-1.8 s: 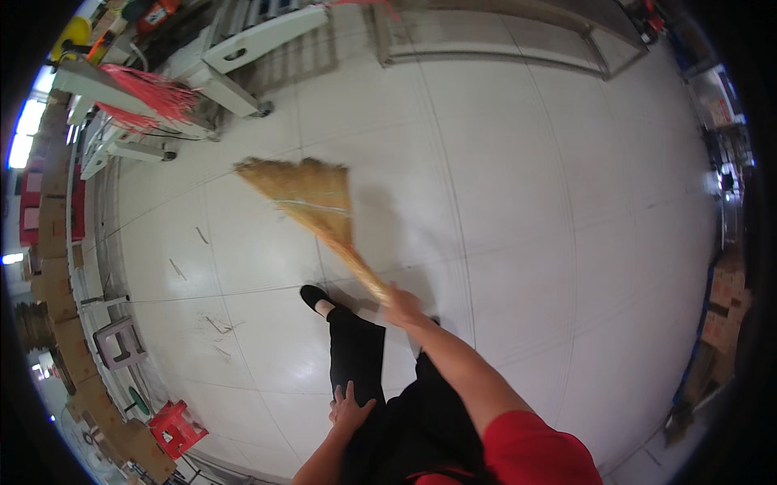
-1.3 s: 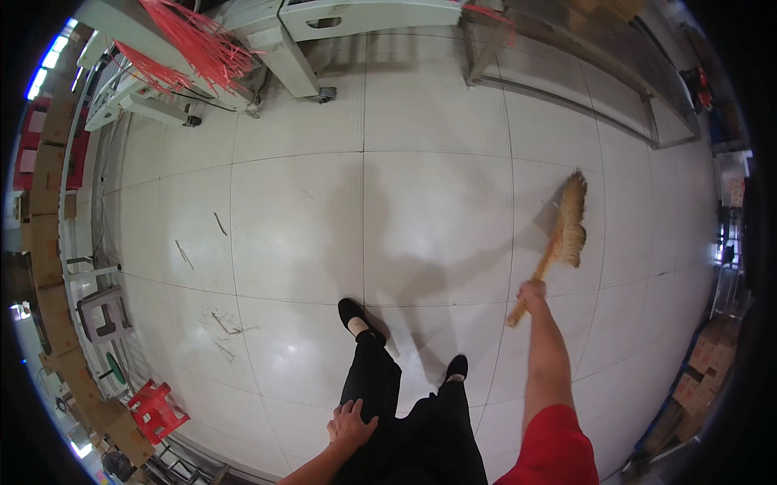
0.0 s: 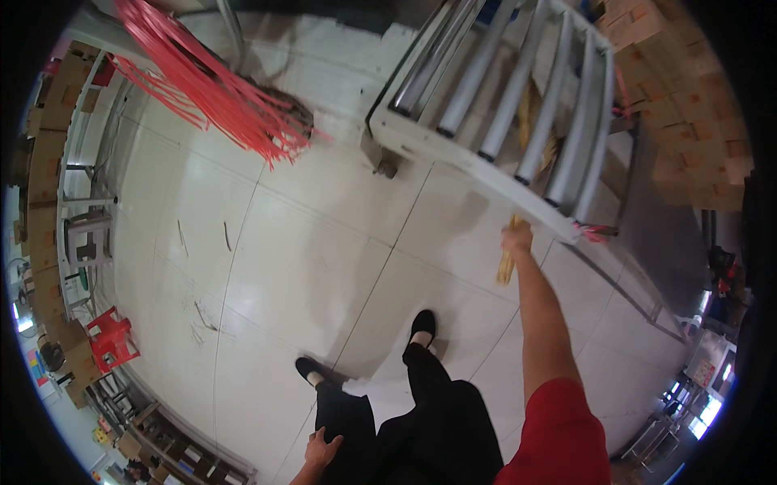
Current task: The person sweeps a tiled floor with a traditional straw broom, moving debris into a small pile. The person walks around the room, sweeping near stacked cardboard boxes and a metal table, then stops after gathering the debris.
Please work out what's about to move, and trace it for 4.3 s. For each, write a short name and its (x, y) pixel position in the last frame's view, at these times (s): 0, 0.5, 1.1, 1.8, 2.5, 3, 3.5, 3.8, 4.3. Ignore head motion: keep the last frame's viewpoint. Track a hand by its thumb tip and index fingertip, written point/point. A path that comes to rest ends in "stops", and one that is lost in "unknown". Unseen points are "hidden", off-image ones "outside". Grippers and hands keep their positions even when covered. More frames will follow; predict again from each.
straw broom: (529, 158) (457, 196) (497, 217) (482, 306) (313, 288) (414, 291) (463, 307) (345, 302) (218, 245)
left hand: (346, 440)/(326, 429) (356, 443)/(334, 431) (326, 440)/(309, 426) (294, 444)/(285, 429) (306, 447)/(297, 435) (318, 450)/(308, 440) (322, 450)/(313, 439) (318, 448)/(309, 439) (301, 441)/(296, 435)
right hand: (502, 229)/(508, 228) (487, 271)/(494, 252) (510, 306)/(520, 293) (439, 369)/(442, 373) (355, 411)/(364, 401) (441, 418)/(452, 409) (428, 400)/(434, 394) (347, 414)/(357, 407) (220, 245)/(224, 252)

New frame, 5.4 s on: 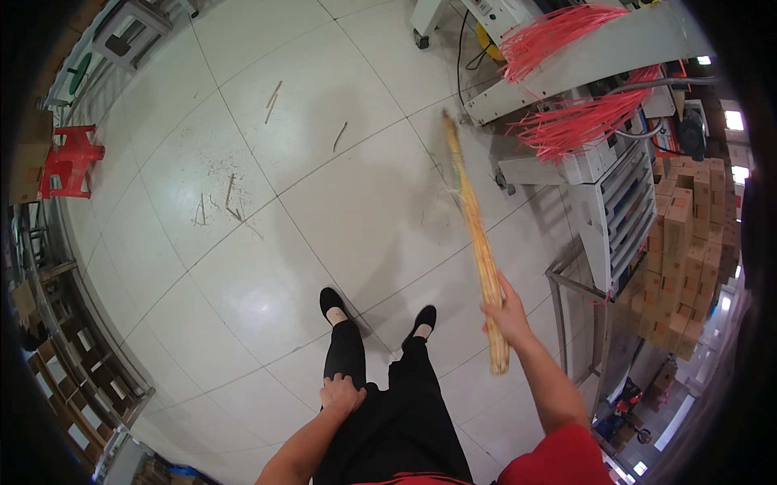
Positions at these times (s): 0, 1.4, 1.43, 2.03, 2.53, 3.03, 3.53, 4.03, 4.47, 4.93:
straw broom: (470, 209) (385, 183) (405, 186) (376, 179) (493, 303) (298, 204) (354, 153) (400, 85) (408, 53) outside
left hand: (364, 390)/(348, 383) (359, 391)/(344, 382) (359, 391)/(344, 382) (359, 391)/(344, 381) (359, 394)/(344, 386) (356, 391)/(342, 382) (345, 367)/(332, 358) (347, 309)/(333, 306) (375, 227)/(356, 227) (379, 132)/(363, 133)
right hand: (485, 309)/(498, 276) (418, 321)/(427, 305) (431, 324)/(441, 309) (399, 277)/(410, 264) (455, 380)/(461, 378) (276, 306)/(285, 299) (383, 294)/(396, 281) (369, 133)/(373, 134) (412, 122)/(419, 121) (402, 31)/(412, 28)

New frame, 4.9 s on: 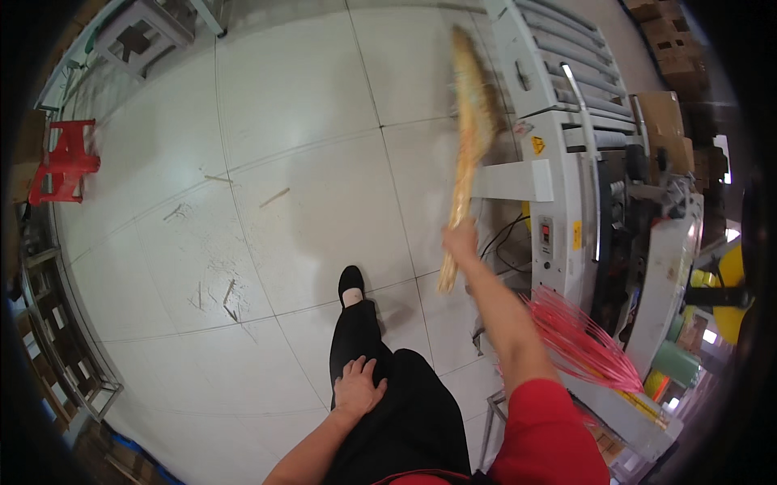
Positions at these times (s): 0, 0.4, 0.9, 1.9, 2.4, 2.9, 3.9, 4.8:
straw broom: (470, 139) (470, 144) (390, 145) (424, 228) (385, 195) (298, 259) (352, 126) (453, 66)
left hand: (383, 385)/(370, 367) (379, 374)/(368, 356) (379, 373)/(368, 359) (390, 414)/(372, 406) (383, 414)/(369, 408) (377, 409)/(364, 404) (390, 351)/(366, 343) (390, 192)/(376, 183)
right hand: (449, 229)/(462, 226) (415, 171)/(419, 172) (415, 302)/(425, 288) (390, 305)/(394, 304) (413, 333)/(419, 317) (320, 365)/(325, 360) (366, 234)/(374, 228) (390, 94)/(397, 100)

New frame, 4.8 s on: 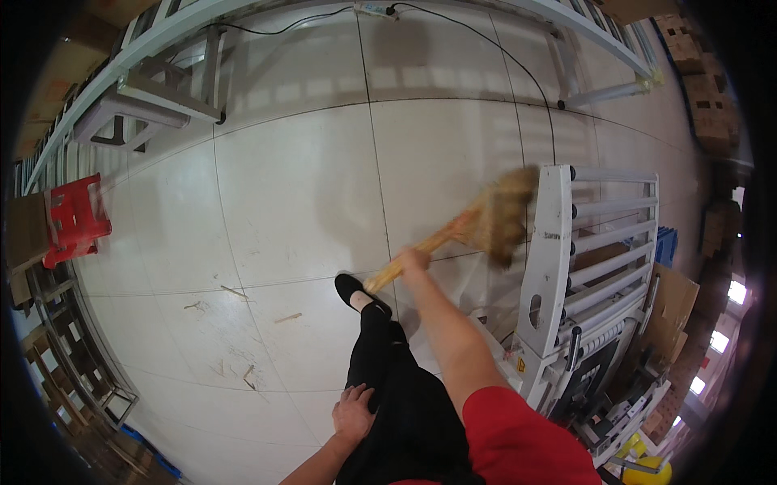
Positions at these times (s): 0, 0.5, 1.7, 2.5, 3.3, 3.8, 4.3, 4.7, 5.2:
straw broom: (474, 222) (411, 171) (514, 56) (411, 106) (511, 108) (325, 158) (500, 168) (307, 188) (471, 129)
left hand: (379, 407)/(371, 390) (374, 394)/(363, 379) (384, 335)/(372, 315) (395, 342)/(386, 321) (384, 361)/(376, 343) (381, 361)/(372, 345) (378, 373)/(379, 358) (379, 376)/(385, 364) (398, 375)/(399, 364)
right hand: (400, 255)/(407, 256) (393, 343)/(409, 331) (497, 79)/(499, 79) (425, 206)/(438, 189) (470, 159)/(474, 161) (400, 282)/(409, 262) (446, 225)/(452, 223) (367, 295)/(374, 277) (458, 211)/(463, 210)

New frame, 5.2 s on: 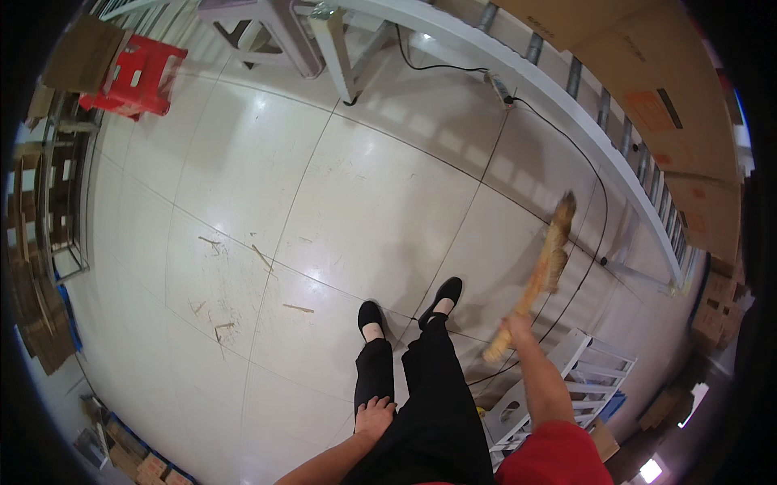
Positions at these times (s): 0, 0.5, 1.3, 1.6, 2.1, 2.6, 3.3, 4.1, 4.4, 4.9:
straw broom: (545, 267) (443, 122) (433, 215) (459, 228) (307, 297) (449, 333) (383, 385) (353, 324) (315, 338) (327, 383)
left hand: (391, 412)/(394, 403) (402, 411)/(405, 401) (400, 409)/(395, 397) (390, 409)/(389, 400) (379, 414)/(381, 407) (371, 432)/(357, 417) (333, 453)/(319, 437) (341, 475)/(339, 462) (347, 472)/(340, 458) (278, 443)/(255, 430)
right hand: (499, 317)/(502, 318) (405, 204)/(415, 198) (508, 339)/(515, 320) (448, 327)/(454, 322) (396, 403)/(403, 386) (491, 454)/(486, 443) outside/(465, 483) (369, 399)/(378, 390) (387, 434)/(394, 421) outside/(425, 475)

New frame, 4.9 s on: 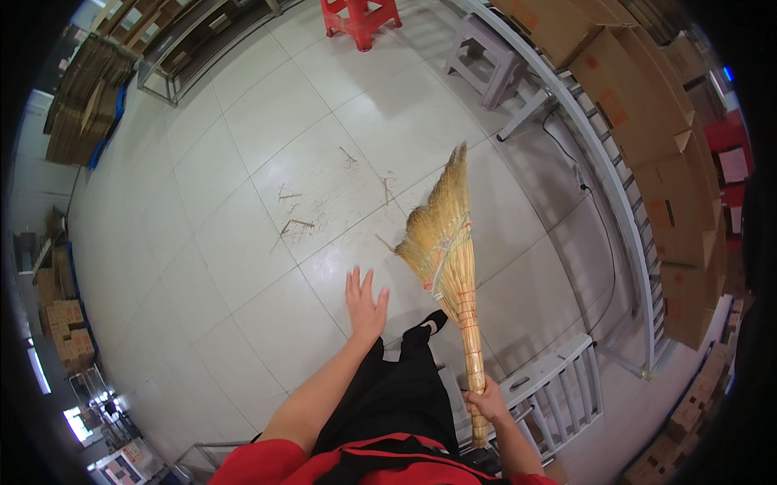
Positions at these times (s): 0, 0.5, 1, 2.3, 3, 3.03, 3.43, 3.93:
straw broom: (452, 264) (453, 279) (441, 277) (444, 273) (485, 313) (458, 300) (396, 260) (485, 343)
left hand: (386, 292)/(369, 273) (439, 242)/(425, 233) (433, 255)/(428, 251) (384, 288)/(377, 282) (361, 381)/(355, 357) (360, 381)/(354, 358) (350, 379)/(347, 356) (343, 377)/(347, 361)
right hand: (465, 395)/(471, 386) (440, 404)/(451, 394) (437, 397)/(448, 387) (448, 399)/(453, 390) (441, 370)/(444, 371) (425, 364)/(429, 364) (393, 365)/(408, 357) (439, 378)/(443, 380)

